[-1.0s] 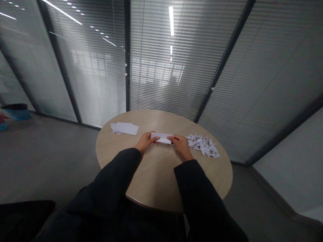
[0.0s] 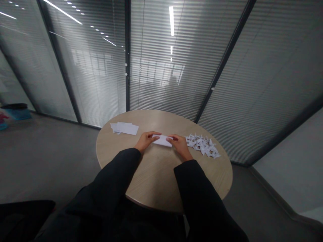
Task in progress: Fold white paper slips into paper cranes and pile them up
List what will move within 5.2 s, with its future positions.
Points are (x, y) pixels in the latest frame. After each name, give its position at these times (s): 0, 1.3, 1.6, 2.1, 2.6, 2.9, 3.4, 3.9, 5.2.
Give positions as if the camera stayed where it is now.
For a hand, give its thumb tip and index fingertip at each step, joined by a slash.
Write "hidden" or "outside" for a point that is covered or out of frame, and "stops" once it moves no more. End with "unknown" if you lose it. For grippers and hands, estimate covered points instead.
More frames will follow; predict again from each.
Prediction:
white paper slip: (163, 141) (162, 141) (163, 139) (162, 137) (164, 138) (164, 137) (165, 137) (161, 136) (169, 139)
left hand: (160, 138)/(160, 135) (162, 145)/(161, 134) (162, 142)/(157, 134) (164, 142)/(158, 135) (161, 137)/(158, 133) (162, 138)/(158, 137) (159, 132)/(160, 137) (159, 134)/(159, 135) (161, 138)/(160, 140)
right hand: (166, 138)/(166, 137) (166, 138)/(165, 139) (166, 136)/(166, 138) (167, 135)/(167, 137) (167, 135)/(168, 137) (167, 136)/(168, 137) (168, 135)/(168, 136) (163, 138)/(164, 139) (173, 133)/(173, 136)

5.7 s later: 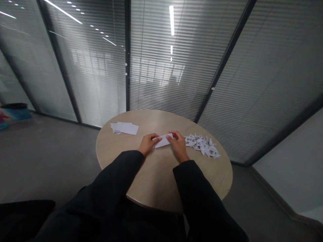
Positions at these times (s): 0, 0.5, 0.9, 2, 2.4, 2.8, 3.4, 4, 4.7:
white paper slip: (163, 141) (162, 142) (162, 141) (162, 142) (162, 140) (166, 135) (161, 138) (160, 138) (159, 135)
left hand: (162, 138)/(161, 140) (161, 139)/(162, 141) (159, 137)/(159, 139) (160, 138)/(160, 139) (156, 136)/(157, 137) (159, 138)/(158, 130) (163, 140)/(162, 134) (162, 137)/(160, 135) (155, 132)/(159, 131)
right hand: (167, 135)/(167, 133) (164, 138)/(163, 139) (170, 138)/(168, 138) (165, 138)/(163, 140) (169, 136)/(167, 138) (171, 135)/(169, 136) (163, 138)/(163, 138) (161, 141)/(163, 138) (166, 137)/(167, 137)

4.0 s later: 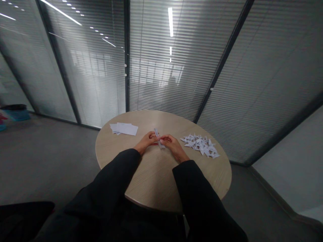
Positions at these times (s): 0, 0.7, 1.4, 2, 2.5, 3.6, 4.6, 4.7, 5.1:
left hand: (161, 137)/(159, 135) (154, 133)/(158, 132) (155, 132)/(157, 134) (157, 136)/(155, 136) (157, 136)/(155, 135) (156, 137)/(154, 135) (157, 138)/(156, 136) (157, 139)/(156, 137) (159, 141)/(157, 139)
right hand: (161, 141)/(162, 139) (165, 138)/(166, 138) (164, 140)/(165, 140) (162, 141)/(164, 141) (162, 141)/(164, 141) (156, 152)/(158, 133) (158, 146)/(164, 129) stops

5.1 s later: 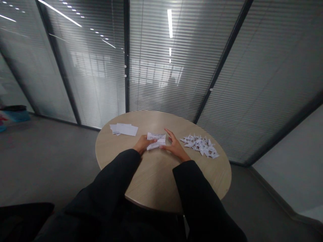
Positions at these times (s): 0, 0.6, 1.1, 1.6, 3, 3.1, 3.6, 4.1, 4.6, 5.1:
left hand: (158, 141)/(157, 139) (158, 143)/(157, 141) (159, 142)/(158, 141) (160, 141)/(160, 141) (159, 137)/(156, 137) (158, 137)/(155, 134) (158, 139)/(152, 128) (158, 139)/(153, 127) (158, 138)/(157, 131) (158, 138)/(157, 133)
right hand: (160, 147)/(164, 128) (160, 146)/(162, 133) (162, 143)/(163, 133) (163, 140)/(164, 138) (164, 139)/(165, 139) (164, 139)/(165, 139) (164, 140)/(165, 138) (164, 140)/(166, 136) stops

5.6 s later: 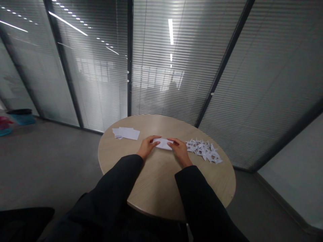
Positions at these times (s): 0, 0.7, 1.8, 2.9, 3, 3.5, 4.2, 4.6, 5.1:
left hand: (160, 142)/(161, 138) (163, 147)/(162, 136) (163, 145)/(158, 135) (162, 143)/(161, 143) (162, 143)/(160, 143) (161, 141)/(158, 142) (159, 138)/(158, 139) (158, 137)/(157, 140) (164, 146)/(162, 149)
right hand: (168, 143)/(167, 139) (165, 144)/(165, 144) (166, 143)/(166, 143) (165, 144)/(165, 145) (165, 144)/(165, 145) (164, 145)/(165, 146) (164, 145)/(165, 146) (164, 146)/(164, 146) (166, 144)/(166, 144)

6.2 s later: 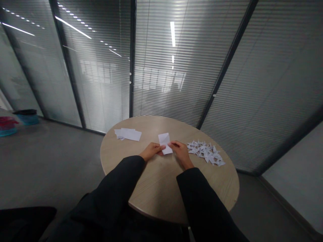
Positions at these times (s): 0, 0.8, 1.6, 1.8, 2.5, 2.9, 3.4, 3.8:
left hand: (167, 147)/(165, 152) (168, 150)/(166, 155) (168, 151)/(165, 155) (164, 144)/(163, 149) (162, 143)/(162, 145) (164, 148)/(164, 148) (161, 144)/(162, 145) (160, 143)/(161, 144)
right hand: (168, 144)/(168, 144) (168, 144)/(168, 144) (169, 143)/(169, 143) (169, 143)/(169, 144) (170, 143)/(172, 134) (166, 146)/(163, 147) (170, 144)/(168, 146) (174, 143)/(172, 144)

